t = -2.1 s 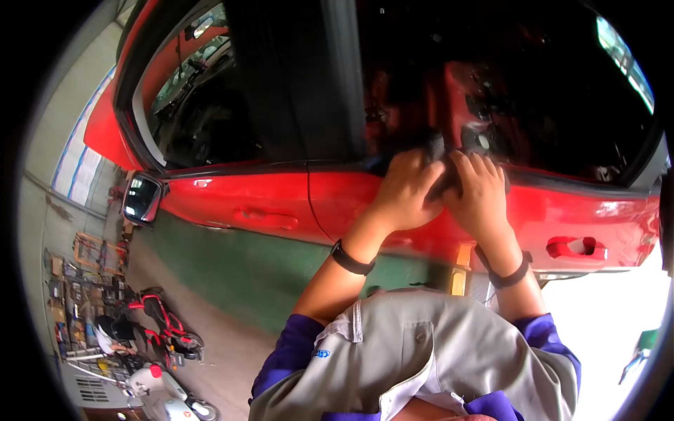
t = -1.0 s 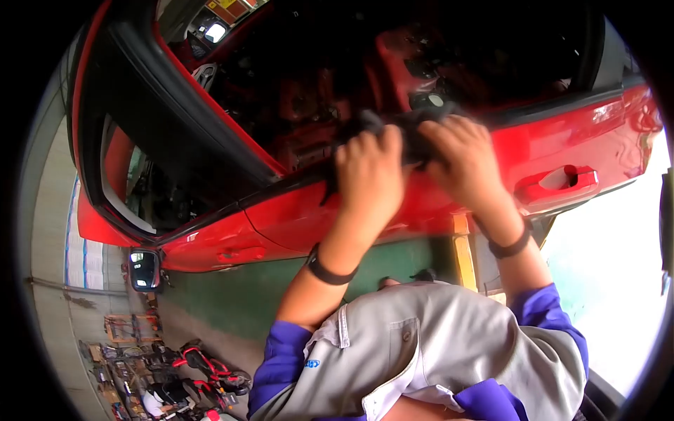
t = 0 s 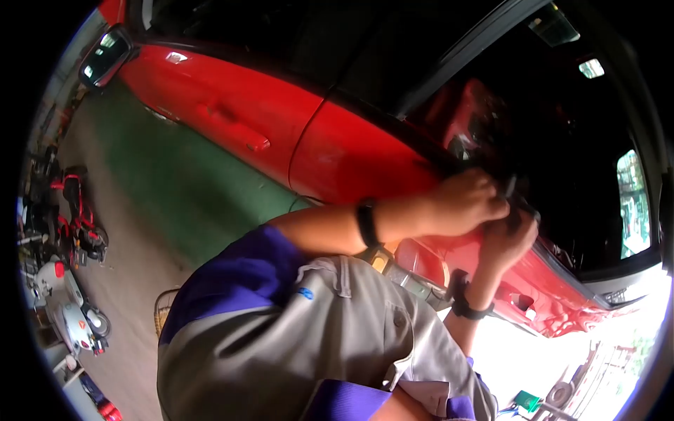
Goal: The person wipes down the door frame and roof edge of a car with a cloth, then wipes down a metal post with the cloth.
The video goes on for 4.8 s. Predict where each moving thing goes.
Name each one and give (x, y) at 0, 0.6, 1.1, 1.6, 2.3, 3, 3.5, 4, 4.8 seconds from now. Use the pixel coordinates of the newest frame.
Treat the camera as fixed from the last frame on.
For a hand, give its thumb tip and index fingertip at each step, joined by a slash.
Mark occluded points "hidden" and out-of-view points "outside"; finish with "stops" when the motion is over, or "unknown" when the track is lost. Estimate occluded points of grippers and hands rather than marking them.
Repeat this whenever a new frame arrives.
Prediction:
dark grey cloth: (513, 202) (386, 130) (395, 122) (456, 149) (559, 264) (559, 270) (505, 218) (381, 138) (223, 145)
left hand: (487, 215)/(496, 210) (367, 154)/(380, 133) (399, 161)/(392, 131) (430, 168)/(445, 143) (540, 278)/(561, 255) (544, 273)/(561, 264) (472, 213)/(507, 216) (332, 158)/(354, 134) (175, 145)/(166, 125)
right hand: (504, 218)/(515, 207) (396, 150)/(400, 120) (399, 156)/(413, 130) (445, 183)/(469, 159) (550, 272)/(565, 258) (557, 274)/(572, 266) (500, 238)/(524, 218) (403, 165)/(413, 135) (299, 135)/(305, 120)

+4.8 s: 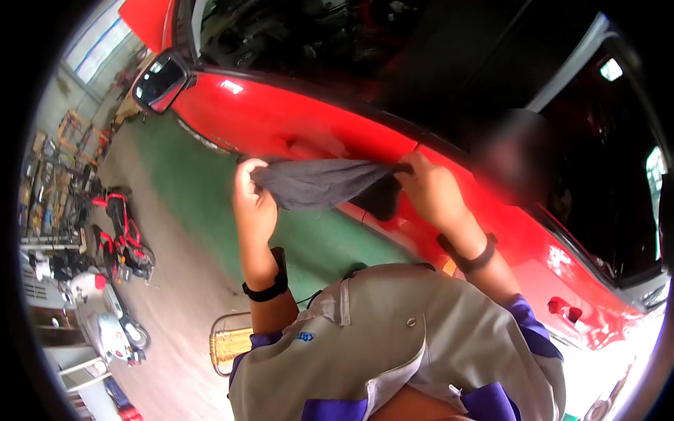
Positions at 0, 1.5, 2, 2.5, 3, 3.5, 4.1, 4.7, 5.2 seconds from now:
dark grey cloth: (329, 183) (468, 92) (442, 147) (492, 60) hidden hidden (507, 88) (474, 168) (540, 214)
left hand: (274, 179)/(262, 158) (465, 122)/(481, 88) (422, 166)/(442, 143) (473, 97)/(529, 89) unknown
right hand: (400, 176)/(404, 162) (496, 149)/(499, 114) (465, 180)/(470, 160) (497, 144)/(515, 117) unknown

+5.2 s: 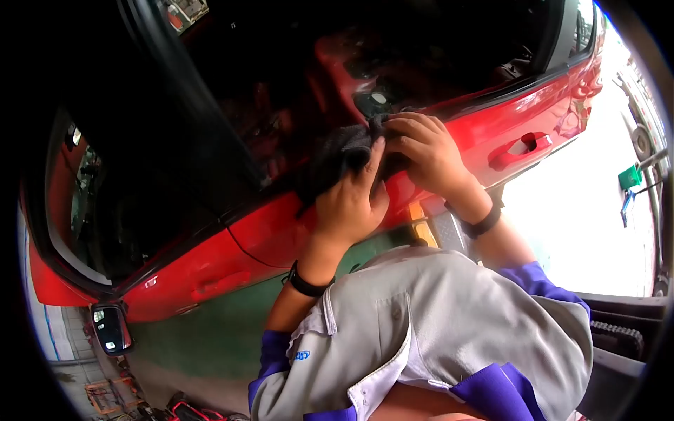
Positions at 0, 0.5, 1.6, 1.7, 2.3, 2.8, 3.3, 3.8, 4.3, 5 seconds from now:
dark grey cloth: (353, 153) (445, 109) (485, 102) (488, 100) (506, 89) (480, 100) (404, 125) (323, 158) (269, 200) (206, 320)
left hand: (379, 185)/(382, 141) (461, 141)/(485, 108) (476, 132)/(497, 105) (483, 129)/(506, 102) (512, 111)/(518, 96) (472, 130)/(490, 107) (395, 167)/(403, 137) (322, 187)/(317, 160) (271, 223)/(262, 201) (201, 334)/(184, 328)
right hand: (410, 156)/(392, 144) (485, 125)/(479, 111) (500, 122)/(501, 107) (510, 120)/(509, 108) (523, 97)/(525, 66) (488, 111)/(488, 74) (415, 136)/(415, 96) (354, 166)/(337, 123) (314, 187)/(280, 164) (221, 296)/(210, 284)

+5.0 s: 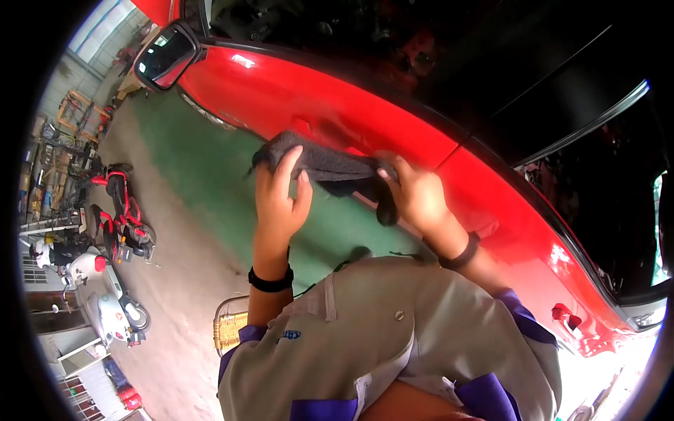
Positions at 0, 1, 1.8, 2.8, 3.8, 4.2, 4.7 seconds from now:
dark grey cloth: (332, 168) (492, 152) (286, 146) (533, 142) (259, 68) (311, 55) (320, 78)
left hand: (304, 171)/(300, 145) (473, 173)/(490, 144) (266, 166)/(249, 136) (523, 170)/(545, 134) (256, 79)/(227, 49) (294, 76)/(298, 41) (319, 78)/(325, 50)
right hand: (378, 172)/(383, 151) (504, 192)/(501, 165) (321, 136)/(296, 117) (526, 192)/(556, 167) (291, 78)/(292, 50) (339, 36)/(368, 13) (331, 76)/(325, 49)

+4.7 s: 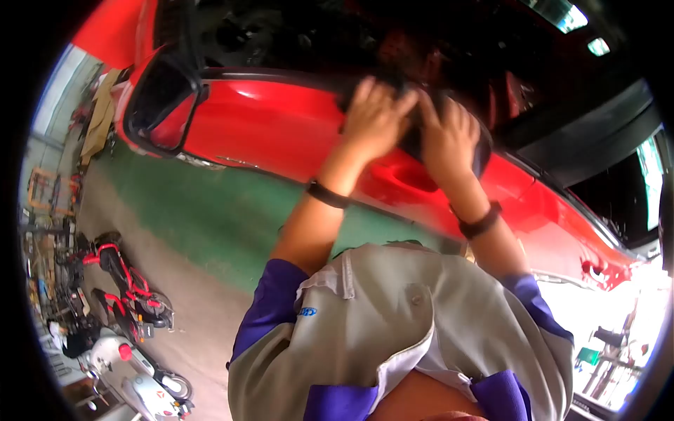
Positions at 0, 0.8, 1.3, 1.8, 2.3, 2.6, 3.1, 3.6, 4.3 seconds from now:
dark grey cloth: (414, 124) (442, 121) (598, 137) (632, 113) hidden hidden hidden hidden hidden
left hand: (404, 121)/(413, 90) (441, 150)/(437, 103) (568, 172)/(596, 149) (606, 119)/(636, 129) unknown
right hand: (429, 123)/(422, 92) (474, 153)/(471, 131) (611, 171)/(620, 156) (621, 149)/(638, 133) unknown

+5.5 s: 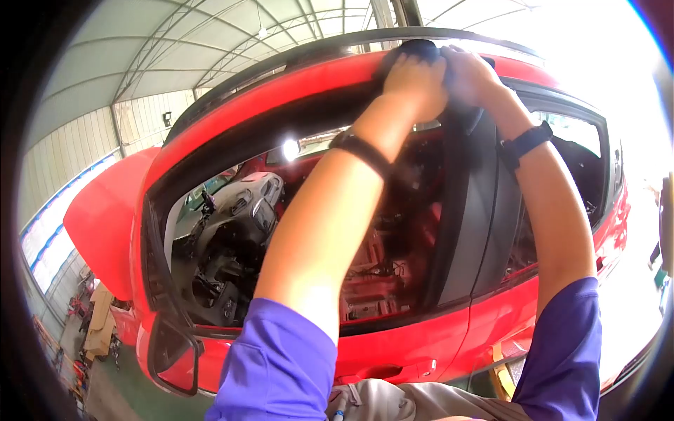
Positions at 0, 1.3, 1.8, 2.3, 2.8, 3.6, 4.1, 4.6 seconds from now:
dark grey cloth: (442, 65) (431, 71) (350, 73) (476, 63) (405, 64) (196, 132) (339, 71) (376, 71)
left hand: (440, 88)/(436, 61) (436, 87)/(422, 55) (346, 82)/(329, 65) (487, 79)/(467, 49) (402, 81)/(388, 54) (197, 148)/(191, 129) (338, 86)/(326, 57) (368, 94)/(362, 57)
right hand: (447, 79)/(442, 52) (442, 61)/(440, 56) (378, 81)/(368, 59) (489, 69)/(484, 64) (426, 61)/(413, 35) (216, 141)/(206, 111) (360, 82)/(356, 63) (386, 68)/(381, 48)

